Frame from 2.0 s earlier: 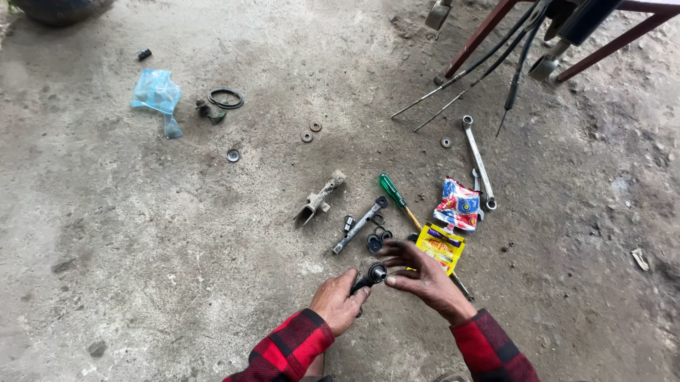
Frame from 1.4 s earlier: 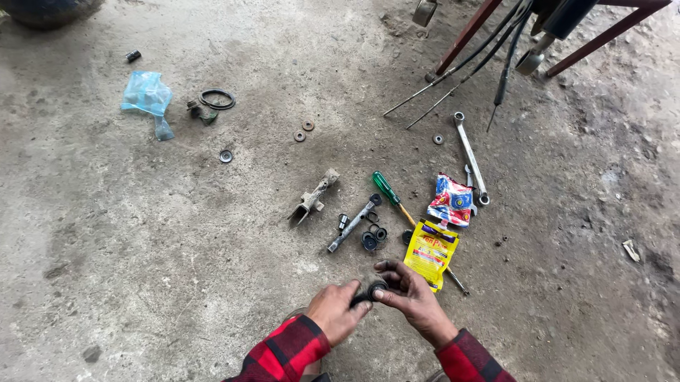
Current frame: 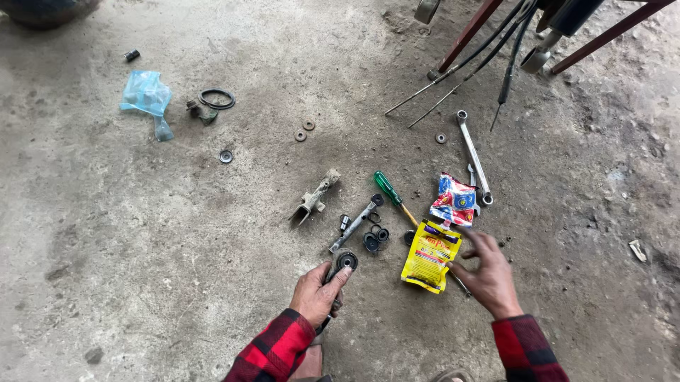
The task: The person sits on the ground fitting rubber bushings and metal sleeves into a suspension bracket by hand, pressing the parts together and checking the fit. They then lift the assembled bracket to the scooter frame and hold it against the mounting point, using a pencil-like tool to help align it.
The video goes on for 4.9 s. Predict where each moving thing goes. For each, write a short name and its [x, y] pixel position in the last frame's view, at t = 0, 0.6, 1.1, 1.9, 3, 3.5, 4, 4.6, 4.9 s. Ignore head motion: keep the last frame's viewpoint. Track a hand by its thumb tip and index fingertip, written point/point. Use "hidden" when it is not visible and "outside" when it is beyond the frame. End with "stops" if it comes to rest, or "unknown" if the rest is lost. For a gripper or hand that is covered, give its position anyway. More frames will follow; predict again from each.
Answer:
black metal suspension bracket: [336, 276] [344, 290] [340, 290] [341, 292] [381, 260] [380, 264] [378, 266] stops
black round bushing cap: [410, 238] [415, 231] [413, 230] [410, 231] [421, 237] [413, 253] [406, 251] [395, 257] [393, 258]
left hand: [348, 270]/[343, 281] [358, 288]/[348, 298] [355, 289]/[347, 300] [355, 290]/[347, 302] [394, 263]/[379, 264] [394, 267]/[382, 273] [391, 274]/[378, 276] [391, 264]/[377, 279] [389, 263]/[374, 278]
right hand: [452, 268]/[462, 234] [411, 242]/[412, 232] [441, 224]/[437, 219] [409, 241]/[412, 235] [413, 251]/[420, 240] [408, 268]/[417, 253] [404, 264]/[412, 251] [403, 260]/[411, 249] [400, 258]/[407, 246]

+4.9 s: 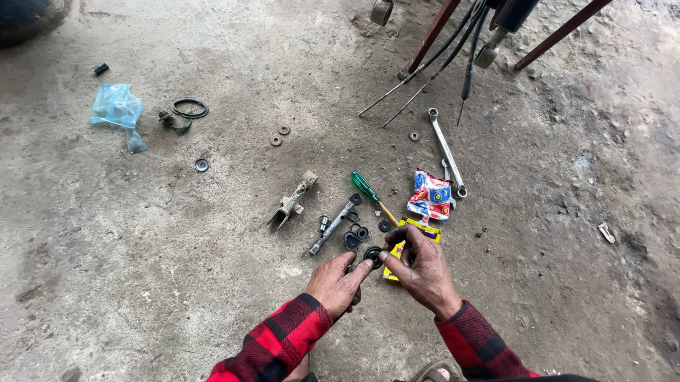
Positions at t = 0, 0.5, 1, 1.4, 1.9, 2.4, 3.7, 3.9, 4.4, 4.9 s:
left hand: [371, 261]/[358, 277] [367, 264]/[351, 280] [367, 273]/[349, 283] [370, 272]/[352, 285] [367, 270]/[351, 287] [360, 263]/[348, 283] [364, 270]/[347, 276] [363, 271]/[348, 275] [361, 265]/[347, 284] [362, 264]/[346, 285]
right hand: [381, 256]/[388, 243] [378, 258]/[384, 249] [376, 266]/[379, 258] [377, 272]/[371, 264] [372, 272]/[366, 259] [372, 270]/[370, 255] [370, 263]/[372, 256] [370, 262]/[372, 255] [371, 263]/[371, 252] [373, 272]/[376, 253]

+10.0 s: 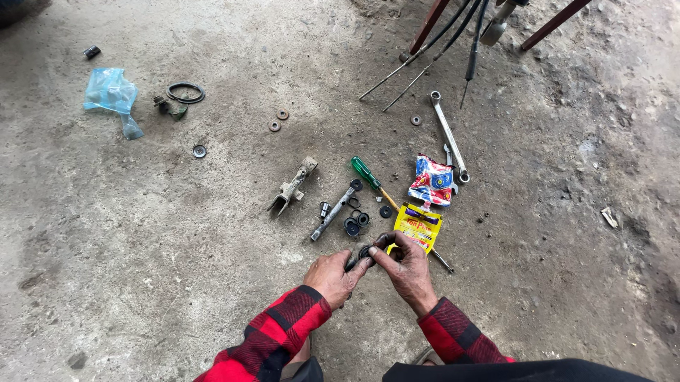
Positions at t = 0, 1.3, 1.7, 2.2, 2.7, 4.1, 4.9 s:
black metal suspension bracket: [354, 262] [354, 263] [354, 265] [355, 263] [359, 271] [383, 181] [393, 197]
black round bushing cap: [368, 254] [368, 255] [367, 258] [366, 256] [369, 258] [406, 148] [411, 160]
left hand: [370, 261]/[351, 271] [370, 263]/[350, 273] [372, 266]/[351, 270] [367, 260]/[355, 277] [365, 256]/[353, 277] [399, 147]/[396, 153] [408, 160]/[407, 156]
right hand: [373, 253]/[377, 248] [374, 257]/[376, 246] [374, 259]/[373, 248] [374, 259]/[370, 248] [376, 258]/[374, 245] [417, 162]/[407, 140] [415, 178]/[414, 148]

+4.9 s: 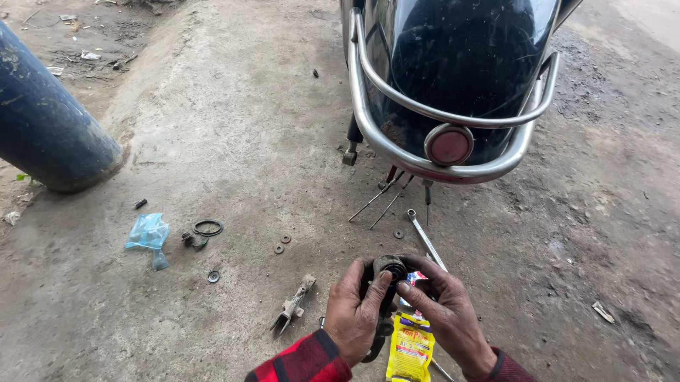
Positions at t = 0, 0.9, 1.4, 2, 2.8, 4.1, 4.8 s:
black metal suspension bracket: [384, 308] [383, 322] [384, 327] [381, 332] [375, 350] [368, 368] [366, 370]
black round bushing cap: [394, 273] [391, 291] [392, 297] [390, 310] [384, 311] [385, 324] [421, 346]
left hand: [389, 274]/[390, 269] [388, 293]/[382, 283] [390, 296]/[389, 294] [390, 306]/[383, 308] [383, 307]/[380, 316] [371, 312]/[376, 324] [365, 316]/[369, 321]
right hand: [401, 288]/[398, 261] [392, 308]/[394, 278] [400, 310]/[394, 289] [401, 312]/[397, 308] [394, 314]/[389, 314] [388, 322]/[382, 321] [428, 353]/[412, 341]

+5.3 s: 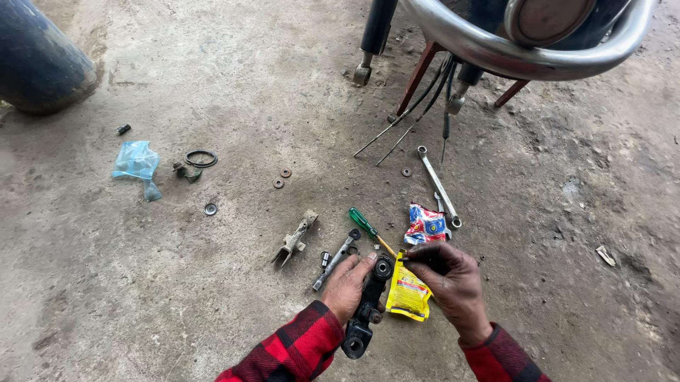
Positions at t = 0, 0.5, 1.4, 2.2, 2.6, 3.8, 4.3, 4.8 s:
black metal suspension bracket: [370, 305] [372, 305] [369, 305] [371, 306] [371, 307] [371, 308] [376, 285] [374, 287]
black round bushing cap: [406, 258] [408, 261] [406, 282] [388, 268] [387, 268] [383, 268] [386, 273] [382, 279]
left hand: [372, 255]/[361, 257] [373, 257]/[364, 258] [374, 257]/[370, 259] [376, 261]/[378, 268] [376, 261]/[378, 271] [382, 272]/[379, 275] [381, 277]/[373, 275] [378, 281]/[372, 272]
right hand: [410, 266]/[411, 253] [411, 267]/[410, 256] [421, 284]/[413, 272] [398, 274]/[393, 261] [394, 274]/[390, 260] [390, 276]/[387, 263] [393, 279]/[382, 268] [389, 283]/[382, 272]

